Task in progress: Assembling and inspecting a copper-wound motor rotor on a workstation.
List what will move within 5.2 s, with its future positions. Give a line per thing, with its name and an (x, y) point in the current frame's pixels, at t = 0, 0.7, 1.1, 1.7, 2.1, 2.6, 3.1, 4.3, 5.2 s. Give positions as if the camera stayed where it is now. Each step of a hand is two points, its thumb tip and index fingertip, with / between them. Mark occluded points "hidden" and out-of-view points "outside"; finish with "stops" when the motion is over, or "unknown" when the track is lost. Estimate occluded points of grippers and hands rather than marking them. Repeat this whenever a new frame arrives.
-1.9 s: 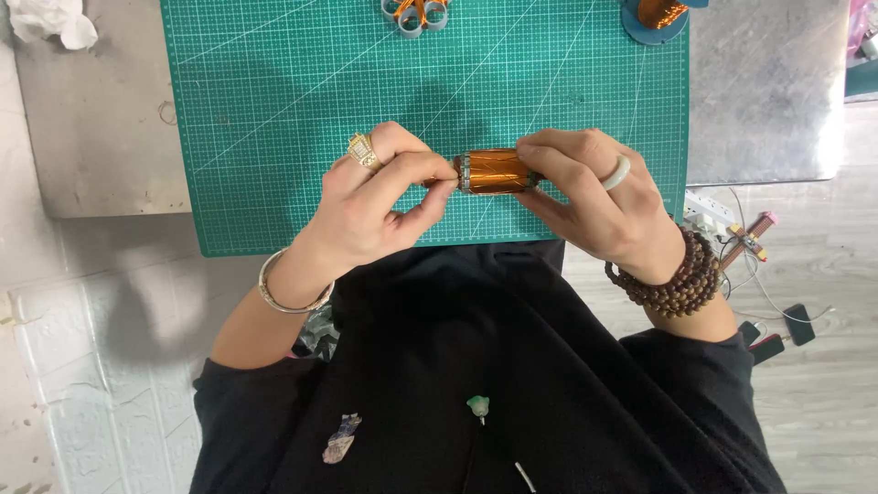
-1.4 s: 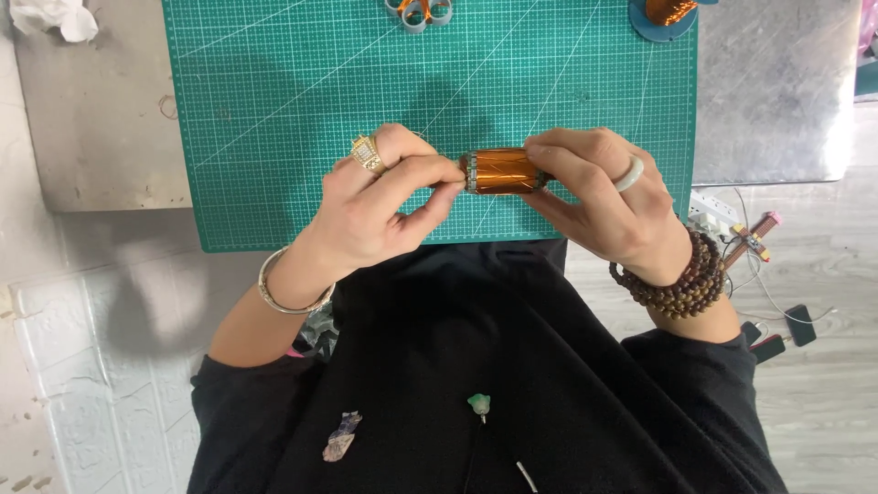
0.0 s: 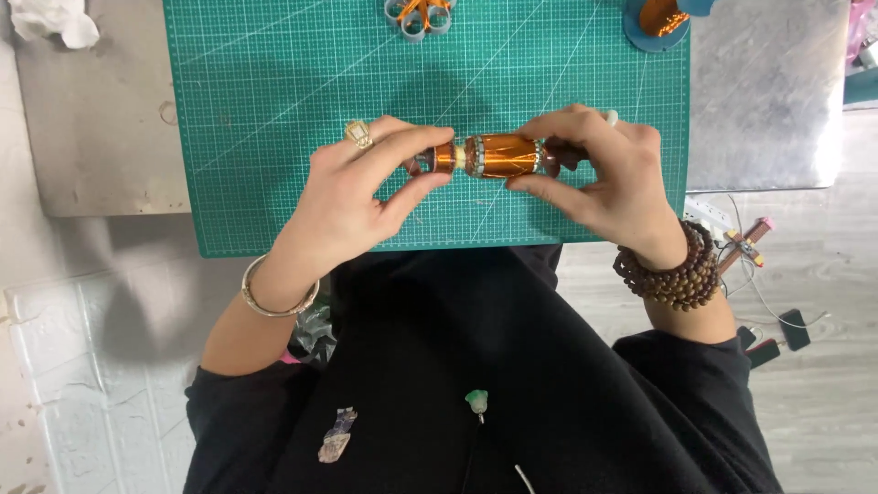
copper-wound motor rotor: (497, 156) (478, 131) (476, 117) (471, 114) (469, 115) (471, 118) (489, 117) (486, 115) (491, 122)
left hand: (444, 176)/(445, 133) (443, 142)/(445, 124) (436, 124)/(444, 109) (392, 141)/(409, 113) (244, 71)/(245, 69) (383, 58)/(395, 48) (478, 112)/(471, 112) (471, 118)/(466, 113) (475, 107)/(466, 109)
right hand: (509, 186)/(528, 137) (495, 152)/(497, 119) (494, 133)/(489, 119) (485, 129)/(489, 110) (485, 137)/(493, 102) stops

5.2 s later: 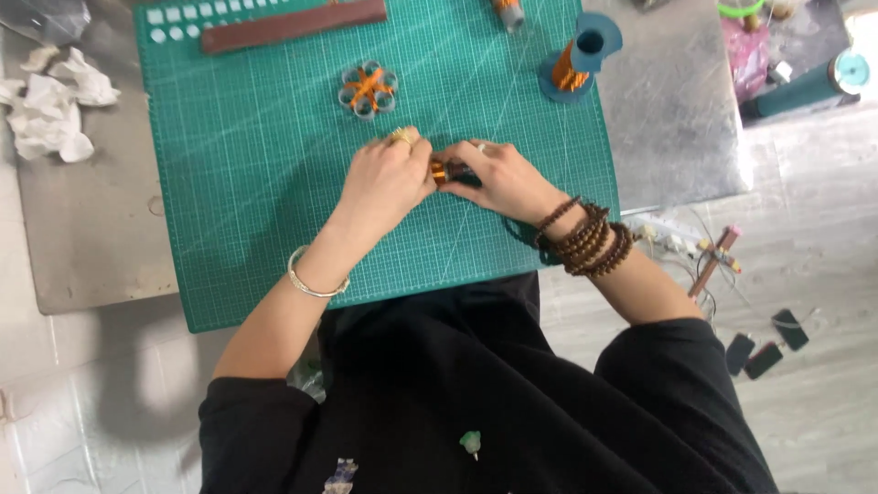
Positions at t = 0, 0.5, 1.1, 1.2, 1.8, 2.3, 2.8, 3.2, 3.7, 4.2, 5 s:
copper-wound motor rotor: (440, 172) (429, 167) (429, 164) (429, 164) (424, 151) (424, 149) (422, 147) (419, 135) stops
left hand: (426, 161)/(418, 164) (416, 168)/(410, 164) (420, 177)/(417, 156) (420, 179)/(417, 155) (411, 169)/(407, 137) (411, 168)/(409, 135) (410, 171)/(404, 133) (357, 179)/(356, 171) (315, 219)/(315, 219) (155, 186)/(155, 190) (203, 212)/(192, 184)
right hand: (438, 187)/(439, 158) (444, 183)/(441, 155) (447, 179)/(446, 152) (447, 177)/(446, 150) (456, 146)/(451, 111) (478, 82)/(460, 49) (441, 158)/(428, 125) (441, 142)/(430, 111) stops

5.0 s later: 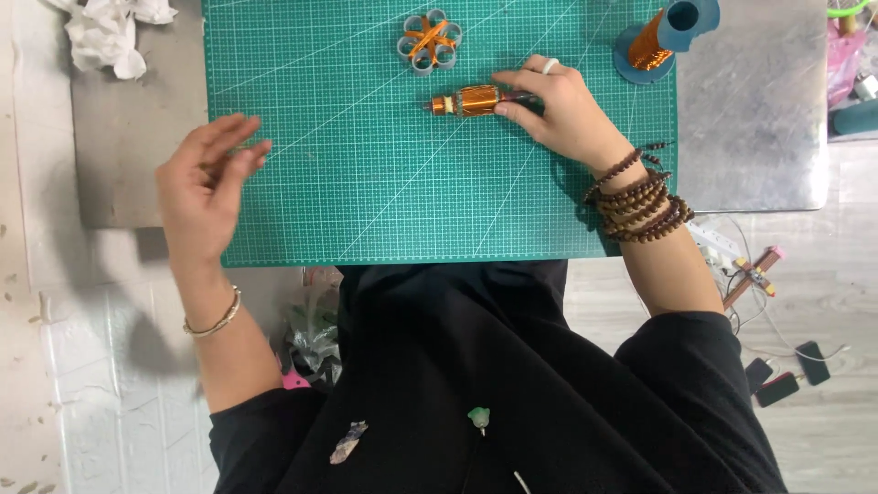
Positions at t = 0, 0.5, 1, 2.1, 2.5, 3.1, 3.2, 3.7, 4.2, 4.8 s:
copper-wound motor rotor: (475, 100) (486, 86) (488, 85) (495, 83) (492, 85) (491, 84) (491, 85) (490, 95) (488, 100) (498, 99)
left hand: (253, 149)/(245, 118) (203, 167)/(215, 149) (86, 168)/(99, 151) (489, 89)/(487, 89) (485, 91)/(478, 93) (485, 92)/(475, 91) (482, 103)/(475, 86) (475, 110)/(479, 86) (482, 113)/(484, 97) (487, 106)/(481, 104)
right hand: (498, 109)/(493, 77) (511, 88)/(509, 78) (513, 86)/(510, 74) (517, 93)/(511, 64) (517, 95)/(511, 67) (515, 94)/(509, 66) (516, 94)/(509, 66) (510, 109)/(510, 81) (506, 111)/(508, 95) (505, 109)/(508, 95)

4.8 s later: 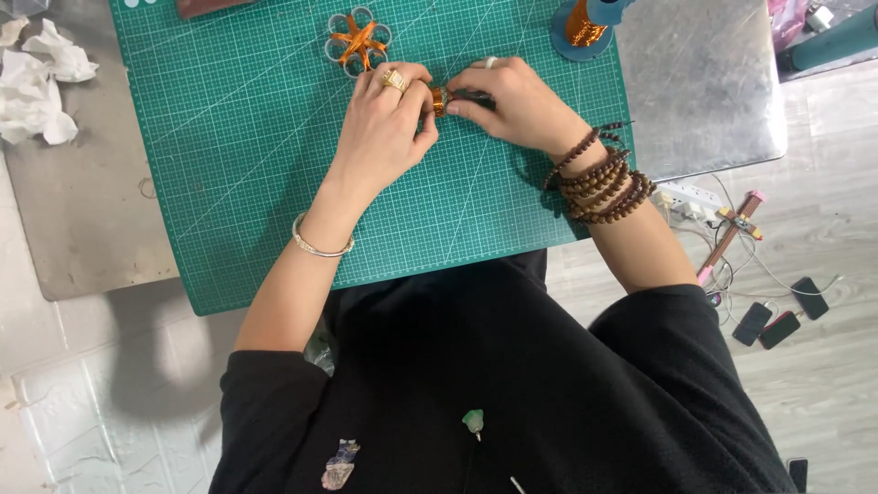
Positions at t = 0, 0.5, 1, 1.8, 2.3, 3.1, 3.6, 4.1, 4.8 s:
left hand: (427, 109)/(420, 109) (417, 107)/(408, 106) (409, 114)/(402, 110) (413, 116)/(407, 122) (409, 116)/(404, 116) (400, 107)/(402, 99) (410, 114)/(404, 104) (413, 124)/(403, 95) (408, 118)/(405, 94)
right hand: (445, 110)/(447, 94) (449, 112)/(448, 101) (447, 117)/(448, 105) (448, 116)/(437, 101) (449, 117)/(438, 100) (454, 97)/(444, 86) (456, 91)/(452, 95) (442, 114)/(437, 80) (444, 124)/(433, 92)

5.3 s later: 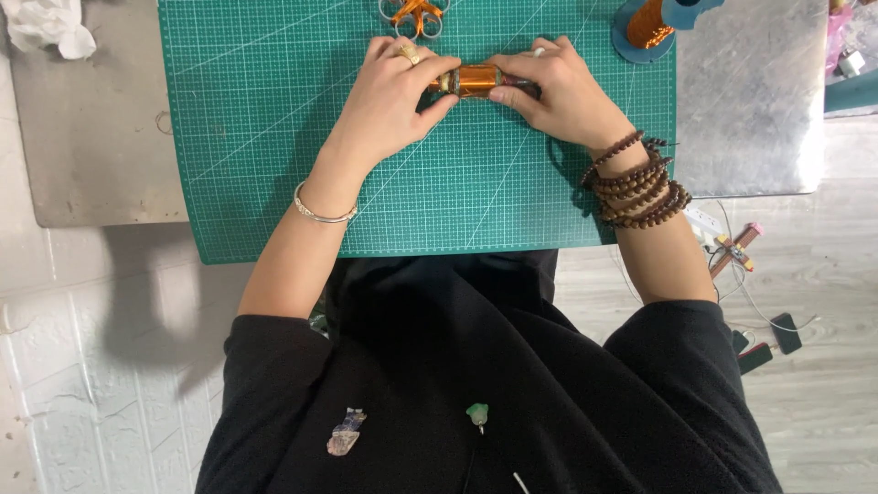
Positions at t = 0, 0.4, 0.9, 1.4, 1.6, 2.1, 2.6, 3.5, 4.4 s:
left hand: (456, 99)/(458, 62) (458, 93)/(454, 73) (455, 117)/(443, 86) (454, 91)/(444, 94) (450, 92)/(445, 95) (450, 87)/(445, 96) (450, 85)/(445, 95) (458, 97)/(445, 94) (455, 105)/(446, 99)

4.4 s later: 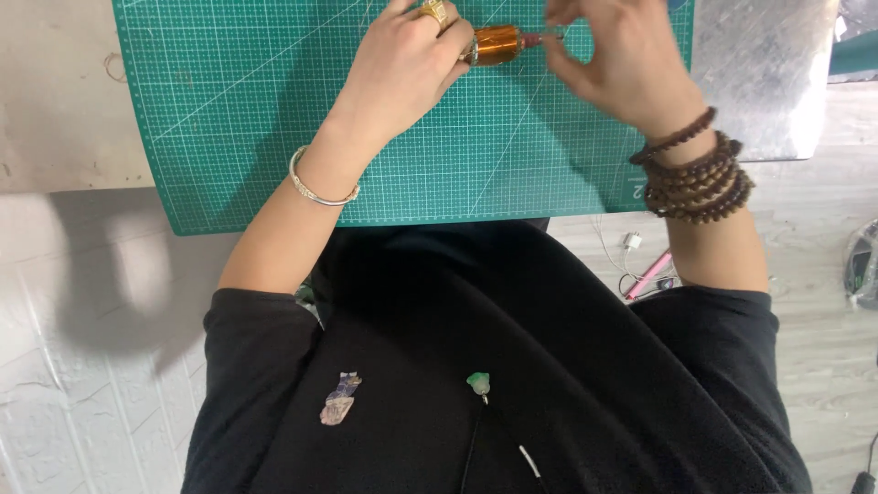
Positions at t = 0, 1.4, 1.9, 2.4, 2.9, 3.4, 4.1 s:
left hand: (464, 54)/(455, 47) (458, 61)/(454, 51) (461, 63)/(459, 51) (482, 57)/(477, 41) (491, 59)/(495, 38) (493, 61)/(482, 48) (489, 58)/(483, 51)

